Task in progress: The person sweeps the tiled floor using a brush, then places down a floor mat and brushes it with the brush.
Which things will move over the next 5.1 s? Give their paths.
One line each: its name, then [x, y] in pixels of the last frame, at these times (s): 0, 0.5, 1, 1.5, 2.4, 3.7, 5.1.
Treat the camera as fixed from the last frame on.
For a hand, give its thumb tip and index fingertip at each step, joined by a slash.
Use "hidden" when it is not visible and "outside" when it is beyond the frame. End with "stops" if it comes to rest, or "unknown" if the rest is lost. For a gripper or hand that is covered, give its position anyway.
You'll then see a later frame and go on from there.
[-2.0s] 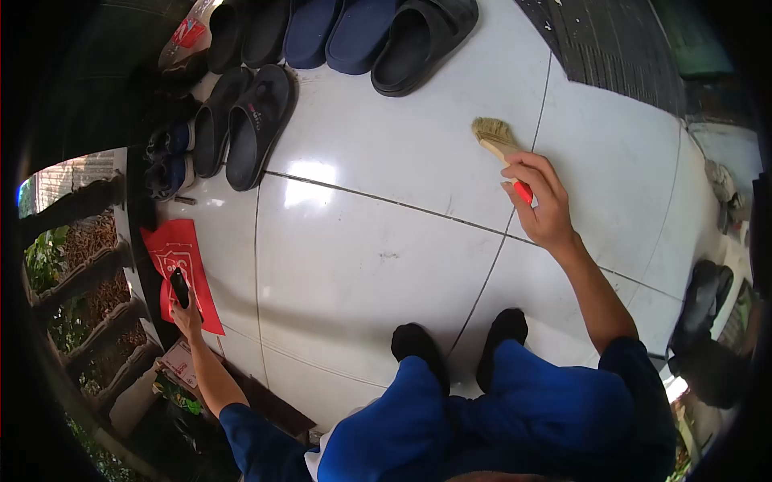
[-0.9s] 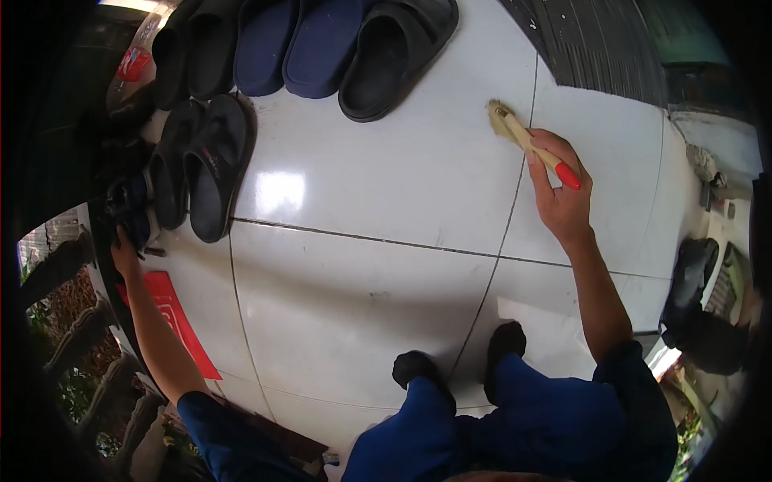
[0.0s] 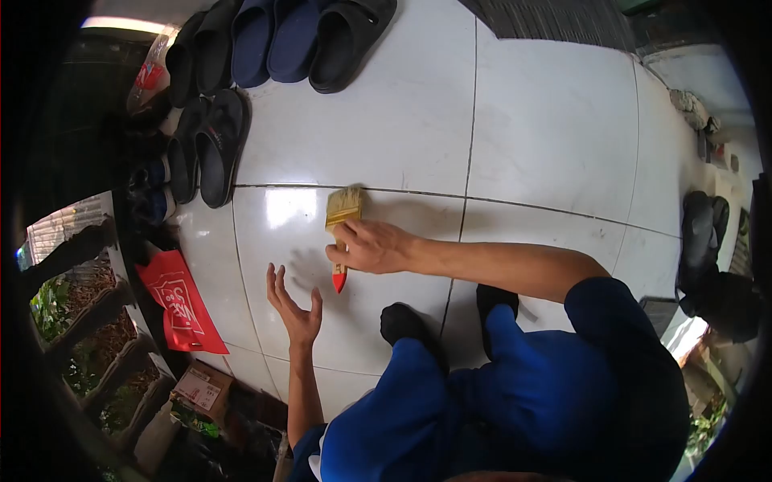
wooden paintbrush with red tip: [343, 229] [409, 194] [382, 246] [364, 339] [316, 323] [350, 426] [412, 306]
left hand: [317, 289]/[284, 268] [368, 319]/[365, 314] [385, 336]/[379, 327] [376, 340]/[343, 333] [319, 316]/[312, 313] [347, 416]/[344, 419] [429, 309]/[404, 288]
right hand: [346, 254]/[346, 248] [417, 221]/[408, 210] [400, 263]/[390, 258] [382, 361]/[376, 354] [442, 304]/[438, 300] [441, 294]/[439, 293] [420, 307]/[408, 278]

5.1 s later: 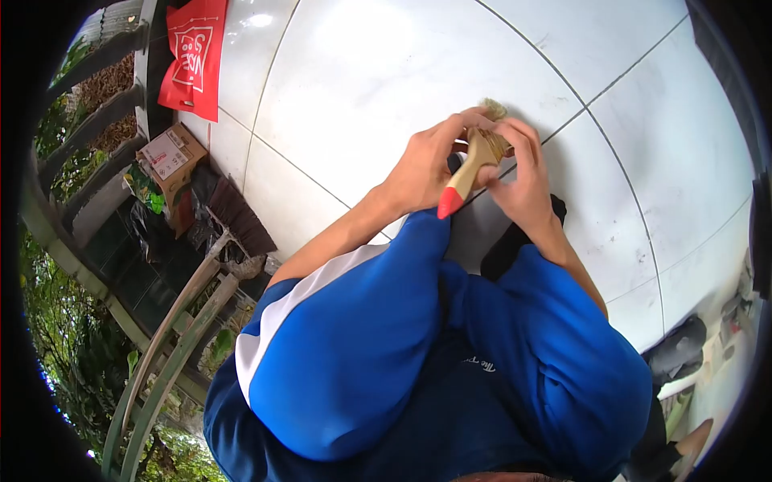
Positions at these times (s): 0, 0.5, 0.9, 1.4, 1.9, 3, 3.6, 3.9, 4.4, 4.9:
wooden paintbrush with red tip: [478, 154] [585, 114] [575, 104] [575, 108] [594, 111] [532, 114] [503, 195] [451, 162] [429, 93] [348, 146]
left hand: [499, 170]/[487, 127] [443, 202]/[424, 207] [442, 207]/[421, 211] [360, 187]/[347, 209] [447, 194]/[433, 186] [407, 166]/[398, 151] [505, 210]/[506, 174] [469, 173]/[454, 148] [443, 96]/[442, 87] [348, 143]/[349, 138]
right hand: [479, 163]/[496, 121] [571, 120]/[570, 106] [562, 110]/[560, 95] [562, 114]/[560, 100] [582, 118]/[592, 109] [526, 123]/[545, 116] [487, 191]/[493, 172] [461, 167]/[462, 147] [500, 134]/[510, 111] [548, 131]/[555, 118]

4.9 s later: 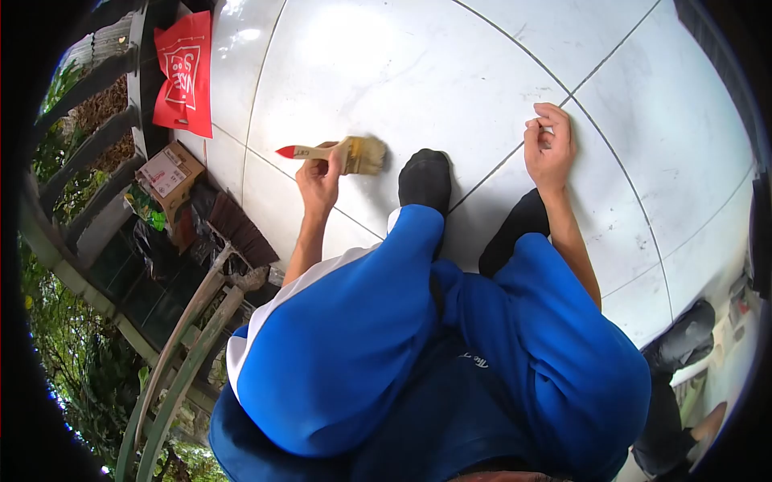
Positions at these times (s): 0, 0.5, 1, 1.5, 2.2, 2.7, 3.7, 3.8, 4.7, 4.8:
wooden paintbrush with red tip: [338, 154] [426, 117] [333, 199] [332, 52] [293, 91] [225, 210] [236, 192] [241, 233] [248, 214] [234, 225]
left hand: [337, 151]/[338, 146] [434, 117]/[429, 104] [330, 192]/[332, 189] [333, 40]/[337, 53] [293, 88]/[295, 90] [227, 204]/[226, 208] [236, 185]/[233, 192] [242, 225]/[240, 230] [248, 211]/[247, 215] [235, 219]/[234, 222]

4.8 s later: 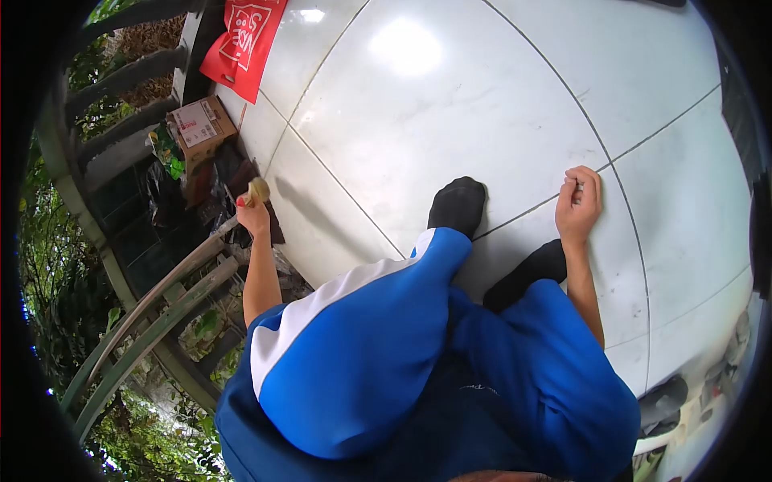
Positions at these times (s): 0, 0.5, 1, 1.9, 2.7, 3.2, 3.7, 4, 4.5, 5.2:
wooden paintbrush with red tip: [252, 195] [351, 203] [355, 190] [375, 230] [363, 218] [294, 205] [278, 214] [426, 115] [245, 203] [526, 136]
left hand: [255, 190]/[253, 192] [353, 205]/[347, 196] [356, 191]/[354, 183] [376, 235]/[371, 225] [366, 225]/[361, 215] [299, 208]/[294, 201] [280, 214]/[278, 213] [434, 121]/[427, 108] [251, 192]/[248, 207] [519, 148]/[523, 131]
right hand: [575, 179]/[572, 171] [575, 177]/[572, 171] [575, 179]/[571, 172] [574, 179]/[570, 171] [574, 179]/[570, 172] [574, 180]/[570, 173] [574, 181]/[573, 174] [573, 180]/[572, 174] [575, 181]/[575, 176] [512, 159]/[534, 133]

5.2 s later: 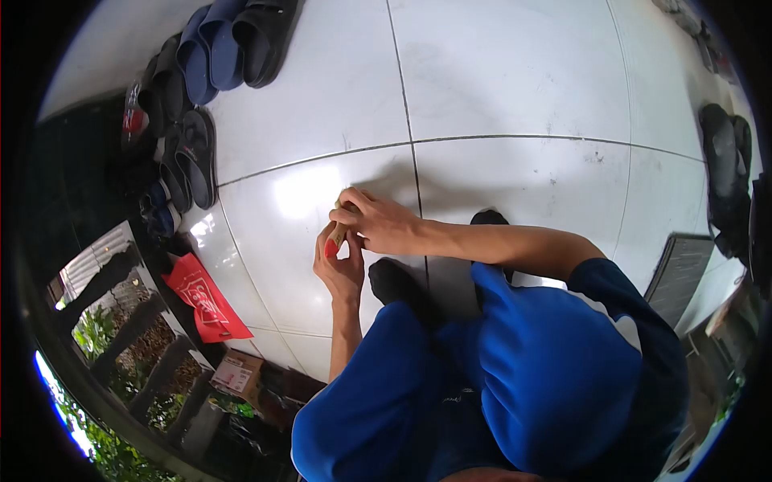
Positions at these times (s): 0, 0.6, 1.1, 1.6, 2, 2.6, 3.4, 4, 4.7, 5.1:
wooden paintbrush with red tip: [344, 222] [397, 60] [592, 190] [435, 95] [581, 257] [471, 111] [415, 115] [575, 256] [494, 196] [555, 278]
left hand: [350, 231]/[340, 222] [396, 242]/[377, 228] [380, 217]/[358, 197] [384, 187]/[367, 173] [385, 182]/[368, 176] [386, 183]/[373, 177] [387, 183]/[373, 173] [385, 183]/[378, 181] stops
right hand: [357, 240]/[340, 218] [388, 74]/[404, 61] [576, 190]/[594, 187] [427, 111]/[430, 104] [574, 267]/[580, 260] [465, 133]/[462, 119] [416, 147]/[408, 125] [572, 272]/[572, 263] [498, 215]/[494, 209] [552, 293]/[552, 287]

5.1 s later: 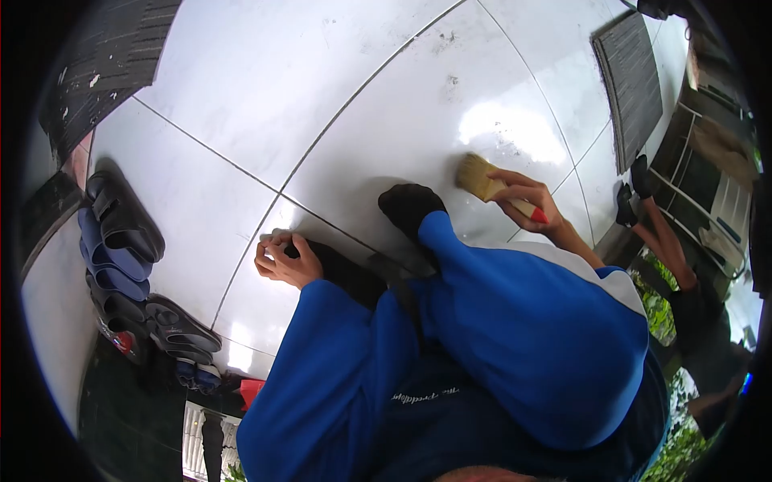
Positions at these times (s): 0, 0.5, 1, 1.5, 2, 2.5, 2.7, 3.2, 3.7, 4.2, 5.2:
wooden paintbrush with red tip: [497, 188] [377, 122] [447, 82] [395, 45] [522, 130] outside outside [495, 69] [507, 139] [420, 99] [534, 130]
right hand: [505, 203]/[500, 200] [381, 140]/[374, 133] [453, 97]/[446, 83] [395, 61]/[390, 46] [527, 137]/[523, 127] outside outside [493, 73]/[491, 64] [514, 145]/[510, 137] [428, 117]/[418, 104] [537, 136]/[531, 128]

